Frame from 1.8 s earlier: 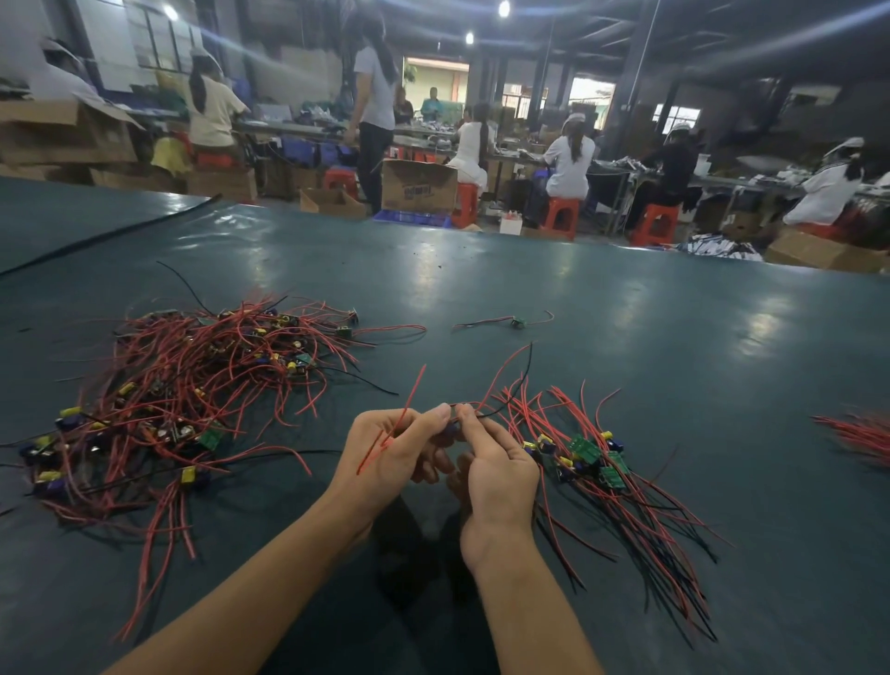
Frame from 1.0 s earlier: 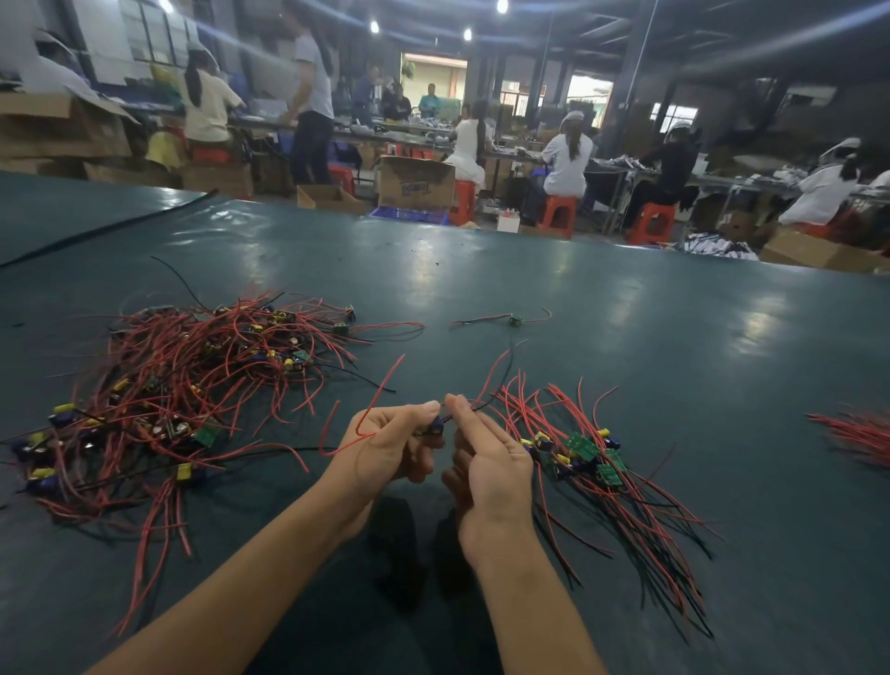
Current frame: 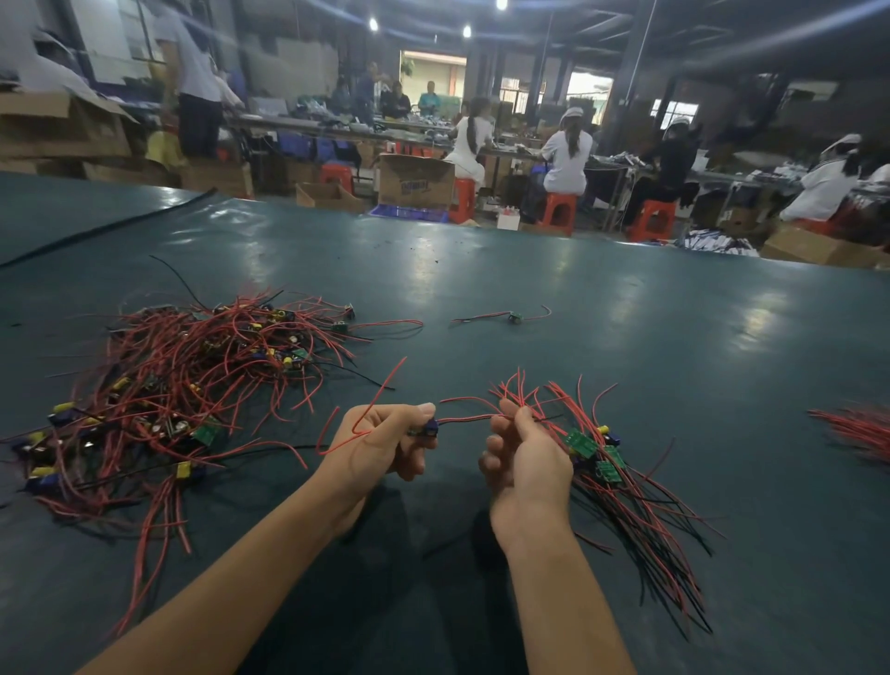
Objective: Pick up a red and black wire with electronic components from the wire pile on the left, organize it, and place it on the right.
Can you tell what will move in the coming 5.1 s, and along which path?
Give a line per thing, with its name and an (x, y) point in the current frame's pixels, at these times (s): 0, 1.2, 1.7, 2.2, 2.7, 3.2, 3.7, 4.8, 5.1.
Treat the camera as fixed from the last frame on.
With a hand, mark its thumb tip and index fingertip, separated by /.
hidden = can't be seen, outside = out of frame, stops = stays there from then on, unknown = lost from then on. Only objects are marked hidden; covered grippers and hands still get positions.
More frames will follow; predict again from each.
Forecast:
red and black wire with small circuit board: (428, 427) (411, 413) (414, 414) (431, 413) (421, 422) (426, 426) (379, 380) (465, 415) (456, 417)
left hand: (428, 406)/(434, 448) (415, 392)/(420, 427) (414, 393)/(422, 427) (438, 393)/(426, 441) (428, 401)/(427, 437) (435, 406)/(437, 435) (377, 364)/(388, 379) (457, 452)/(460, 442) (439, 424)/(442, 418)
right hand: (514, 410)/(497, 405) (539, 398)/(510, 401) (539, 398)/(518, 398) (433, 397)/(411, 415) (535, 400)/(529, 419) (542, 395)/(527, 405) (572, 384)/(494, 396) (467, 410)/(466, 398) (469, 414)/(457, 401)

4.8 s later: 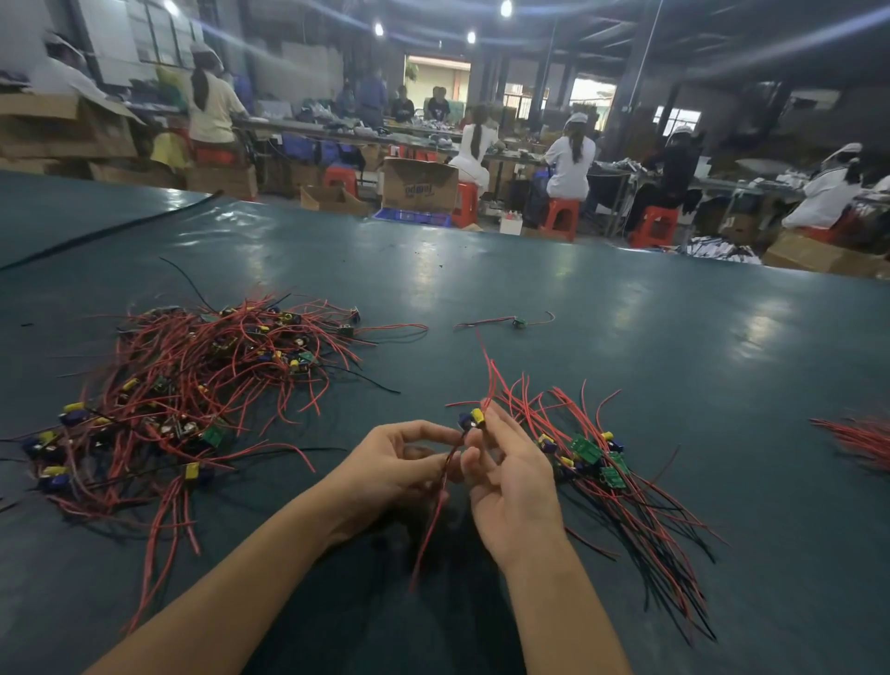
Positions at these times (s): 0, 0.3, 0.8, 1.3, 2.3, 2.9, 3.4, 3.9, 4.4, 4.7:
red and black wire with small circuit board: (471, 419) (463, 421) (447, 421) (451, 421) (435, 410) (417, 402) (428, 406) (446, 416) (428, 408) (432, 416)
left hand: (464, 456)/(466, 446) (446, 427)/(449, 422) (446, 406)/(451, 428) (453, 406)/(459, 434) (437, 387)/(449, 427) (413, 377)/(434, 416) (427, 383)/(450, 419) (446, 395)/(461, 429) (429, 388)/(441, 422) (448, 433)/(449, 420)
right hand: (473, 414)/(472, 402) (476, 418)/(464, 405) (442, 417)/(436, 420) (445, 414)/(434, 422) (530, 405)/(506, 404) (537, 388)/(506, 413) (526, 385)/(499, 427) (466, 398)/(454, 400) (530, 383)/(509, 409) (426, 399)/(421, 433)

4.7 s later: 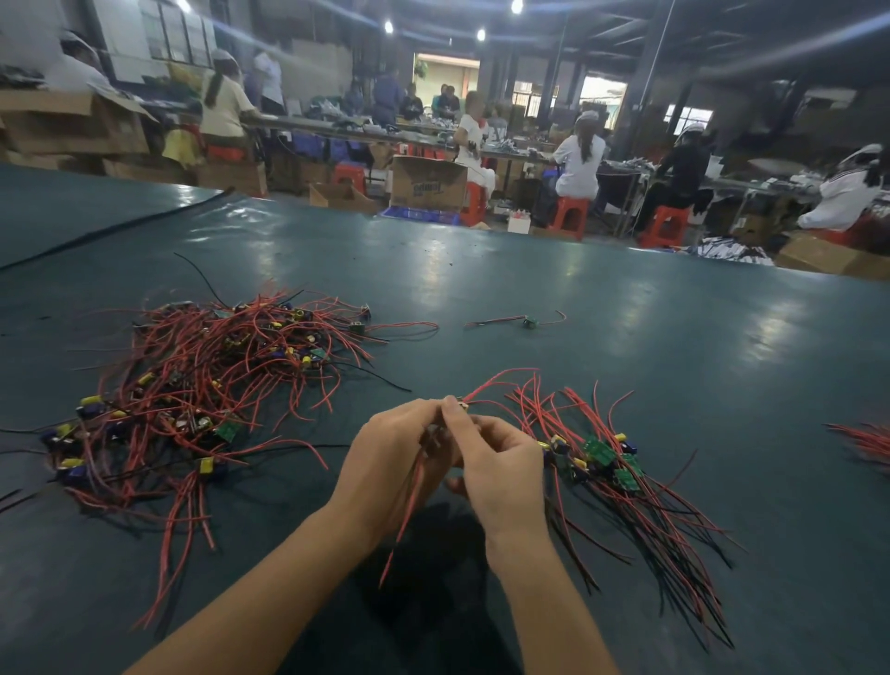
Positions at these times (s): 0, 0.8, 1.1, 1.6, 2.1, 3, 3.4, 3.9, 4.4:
red and black wire with small circuit board: (448, 415) (550, 449) (558, 449) hidden hidden hidden hidden hidden hidden
red and black wire with small circuit board: hidden hidden hidden (412, 382) (496, 407) (424, 374) (460, 409) (467, 421) (469, 421)
left hand: (463, 432)/(463, 419) (375, 410)/(362, 381) (362, 401)/(344, 411) (429, 414)/(428, 367) (481, 458)/(478, 455) (409, 378)/(420, 363) (447, 408)/(457, 393) (470, 409)/(462, 440) (473, 410)/(463, 448)
right hand: (442, 398)/(436, 432) (530, 430)/(548, 425) (433, 442)/(442, 421) (493, 439)/(517, 416) (494, 408)/(471, 419) (437, 414)/(429, 430) (486, 392)/(465, 410) (471, 401)/(461, 415) (466, 401)/(448, 414)

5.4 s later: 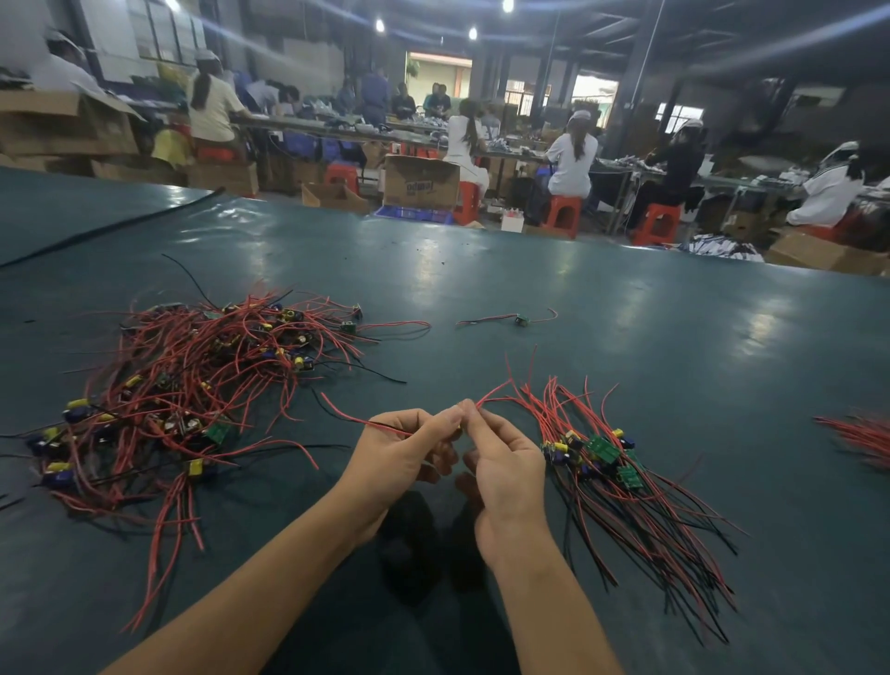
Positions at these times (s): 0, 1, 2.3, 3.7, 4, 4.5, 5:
red and black wire with small circuit board: (460, 422) (458, 428) (460, 430) (407, 386) (435, 426) (437, 444) (438, 459)
left hand: (463, 409)/(452, 448) (467, 412)/(451, 451) (469, 418)/(455, 452) (415, 362)/(430, 391) (456, 401)/(470, 429) (464, 430)/(463, 452) (480, 462)/(454, 480)
right hand: (453, 403)/(448, 411) (556, 398)/(548, 402) (506, 394)/(504, 403) (480, 390)/(463, 403) (446, 402)/(432, 420) (447, 412)/(437, 432) (517, 402)/(518, 423)

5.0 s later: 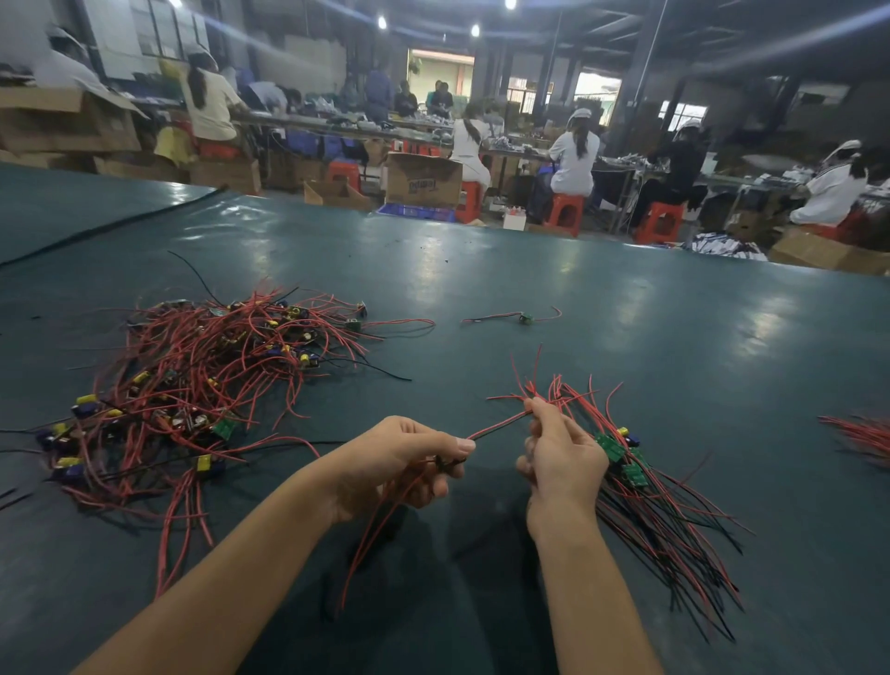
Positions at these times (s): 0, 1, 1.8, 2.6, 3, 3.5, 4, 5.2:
red and black wire with small circuit board: (445, 457) (439, 461) (445, 420) (456, 452) (465, 418) (531, 401) (588, 427) (599, 444)
left hand: (488, 460)/(462, 478) (471, 459)/(446, 482) (461, 400)/(471, 432) (483, 441)/(466, 479) (460, 397)/(467, 451) (416, 389)/(423, 418) (399, 378)/(409, 391) (343, 385)/(338, 379)
right hand: (524, 400)/(525, 421) (548, 393)/(550, 400) (457, 393)/(440, 412) (556, 390)/(543, 405) (474, 392)/(451, 406) (522, 384)/(518, 401) (564, 424)/(560, 419) (512, 419)/(508, 414)

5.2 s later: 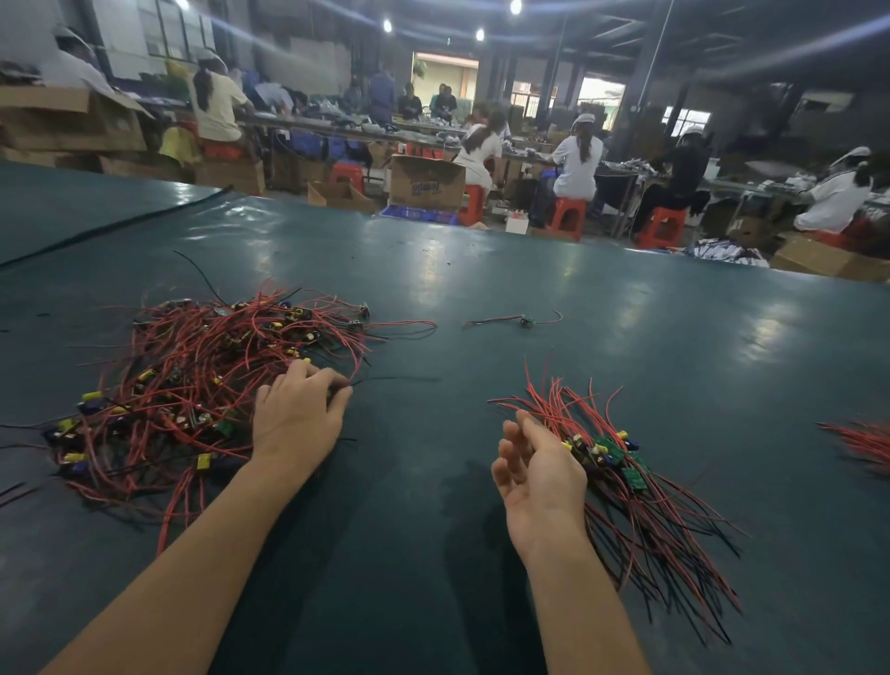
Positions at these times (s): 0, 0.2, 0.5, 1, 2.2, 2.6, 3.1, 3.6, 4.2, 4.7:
red and black wire with small circuit board: (317, 373) (374, 390) (449, 421) (449, 418) (455, 423) (447, 421) (449, 426) (446, 425) (433, 411) (446, 425)
left hand: (346, 385)/(341, 379) (400, 394)/(393, 375) (456, 431)/(456, 409) (445, 386)/(441, 451) (453, 401)/(451, 453) (452, 402)/(447, 449) (461, 407)/(452, 454) (462, 409)/(447, 455) (441, 382)/(449, 438) (453, 403)/(444, 452)
right hand: (512, 421)/(509, 415) (484, 414)/(480, 414) (454, 409)/(437, 422) (455, 402)/(447, 412) (452, 409)/(440, 418) (492, 402)/(478, 398) (538, 409)/(527, 397) (556, 414)/(550, 390) (472, 387)/(456, 404) (484, 399)/(465, 405)

